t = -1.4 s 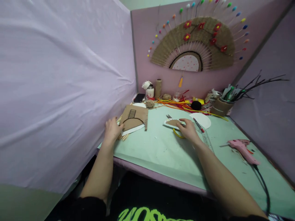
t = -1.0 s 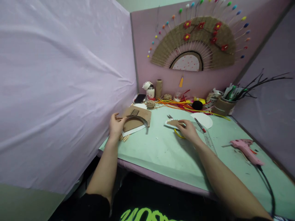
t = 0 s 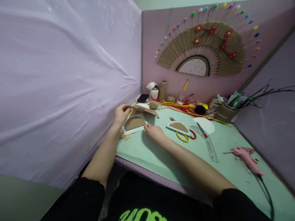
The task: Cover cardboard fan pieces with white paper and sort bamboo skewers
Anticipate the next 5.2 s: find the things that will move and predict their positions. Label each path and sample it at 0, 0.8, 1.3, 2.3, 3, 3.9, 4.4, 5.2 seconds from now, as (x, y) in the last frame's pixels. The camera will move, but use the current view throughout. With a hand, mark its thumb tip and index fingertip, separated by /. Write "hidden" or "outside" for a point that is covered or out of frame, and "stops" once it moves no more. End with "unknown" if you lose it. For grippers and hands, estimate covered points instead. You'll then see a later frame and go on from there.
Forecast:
large cardboard semicircle on white paper: (135, 123) (137, 126) (177, 107) (177, 125) (177, 141) (178, 117) (154, 116) (158, 118)
cardboard sheet with arch cutout: (144, 110) (140, 110) (138, 118) stops
scissors with yellow and red handles: (182, 133) (182, 133) (182, 133) (182, 133) (182, 133) (182, 133) (182, 133) (195, 118)
left hand: (130, 109)/(132, 106) (125, 113)/(128, 111) (176, 138)/(180, 127) (166, 126)/(168, 117) unknown
right hand: (149, 131)/(147, 131) (154, 122)/(157, 125) (195, 113)/(195, 115) (191, 119)/(186, 117) (181, 129)/(179, 118) (184, 121)/(187, 117) (191, 130)/(193, 129) (193, 124)/(193, 122)

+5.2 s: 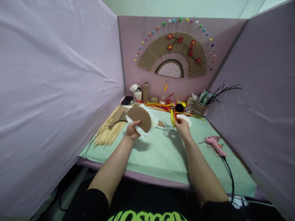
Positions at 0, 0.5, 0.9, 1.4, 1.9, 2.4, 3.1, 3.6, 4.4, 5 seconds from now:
large cardboard semicircle on white paper: (140, 119) (127, 113) (128, 114) (130, 115) (131, 116) (132, 116) (129, 115) (132, 116) stops
scissors with yellow and red handles: (173, 116) (158, 123) (150, 129) stops
left hand: (140, 120)/(142, 114) (128, 114)/(129, 108) (131, 115)/(130, 110) (133, 116)/(134, 112) (134, 117)/(135, 111) (134, 117)/(135, 111) (132, 117)/(133, 111) (134, 117)/(135, 112) stops
right hand: (173, 122)/(173, 120) (154, 128)/(154, 127) (149, 130)/(147, 134) (149, 129)/(148, 135) (150, 128)/(149, 135) (150, 128)/(150, 135) (148, 131)/(152, 137) (150, 129)/(151, 135) stops

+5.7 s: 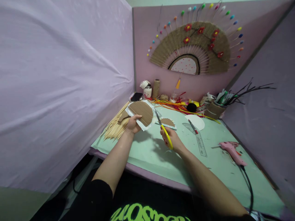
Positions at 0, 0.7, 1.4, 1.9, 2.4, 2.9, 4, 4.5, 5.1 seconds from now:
large cardboard semicircle on white paper: (142, 114) (140, 115) (142, 115) (141, 115) (142, 116) (143, 117) (144, 118) stops

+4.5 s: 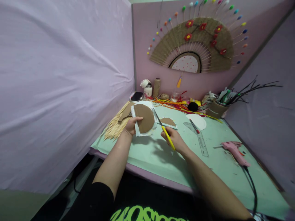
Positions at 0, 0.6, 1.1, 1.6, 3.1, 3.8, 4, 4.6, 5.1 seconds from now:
large cardboard semicircle on white paper: (145, 118) (145, 119) (146, 120) (146, 121) (147, 123) (147, 123) (148, 124) (149, 127) (150, 127)
scissors with yellow and red handles: (163, 128) (163, 127) (164, 127) (165, 127) (166, 128) (168, 128) (171, 128) (172, 130) (173, 130)
left hand: (142, 118)/(147, 115) (141, 115)/(147, 113) (143, 117)/(148, 115) (143, 119)/(148, 115) (144, 121)/(149, 117) (144, 121)/(149, 117) (145, 121)/(150, 118) (146, 125)/(152, 122) (147, 127)/(152, 123)
right hand: (160, 132)/(165, 136) (161, 132)/(166, 135) (161, 131)/(167, 135) (162, 132)/(168, 135) (164, 134)/(167, 135) (166, 134)/(170, 136) (169, 134)/(174, 136) (173, 138)/(174, 137) (173, 138)/(177, 138)

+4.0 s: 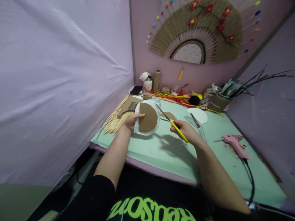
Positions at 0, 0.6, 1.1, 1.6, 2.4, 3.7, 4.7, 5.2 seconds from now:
large cardboard semicircle on white paper: (147, 118) (149, 121) (149, 122) (150, 122) (150, 123) (150, 126) (150, 127) (150, 128)
left hand: (144, 115)/(149, 112) (146, 119)/(151, 116) (147, 121)/(152, 117) (147, 122)/(152, 117) (148, 113)/(151, 107) (151, 117)/(151, 117) (151, 119)/(152, 118) (152, 120)/(152, 119)
right hand: (169, 129)/(174, 130) (174, 132)/(174, 131) (173, 132)/(177, 132) (173, 132)/(174, 131) (173, 132)/(177, 131) stops

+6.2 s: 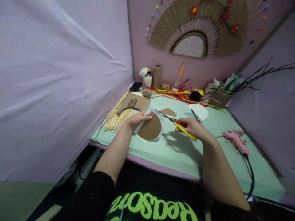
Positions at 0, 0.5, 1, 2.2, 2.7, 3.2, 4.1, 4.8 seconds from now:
large cardboard semicircle on white paper: (150, 126) (153, 129) (158, 123) (136, 101) (141, 102) stops
scissors with yellow and red handles: (175, 123) (177, 113) (183, 111) (164, 119) (165, 118) (167, 118) stops
left hand: (153, 118)/(153, 116) (156, 118)/(158, 117) (151, 112)/(161, 114) (139, 102)/(140, 96) (144, 103)/(146, 98) (144, 104)/(146, 98) (142, 105)/(144, 99) (142, 106)/(143, 99)
right hand: (173, 129)/(181, 129) (172, 118)/(174, 121) (170, 115)/(177, 116) (160, 122)/(163, 126) unknown

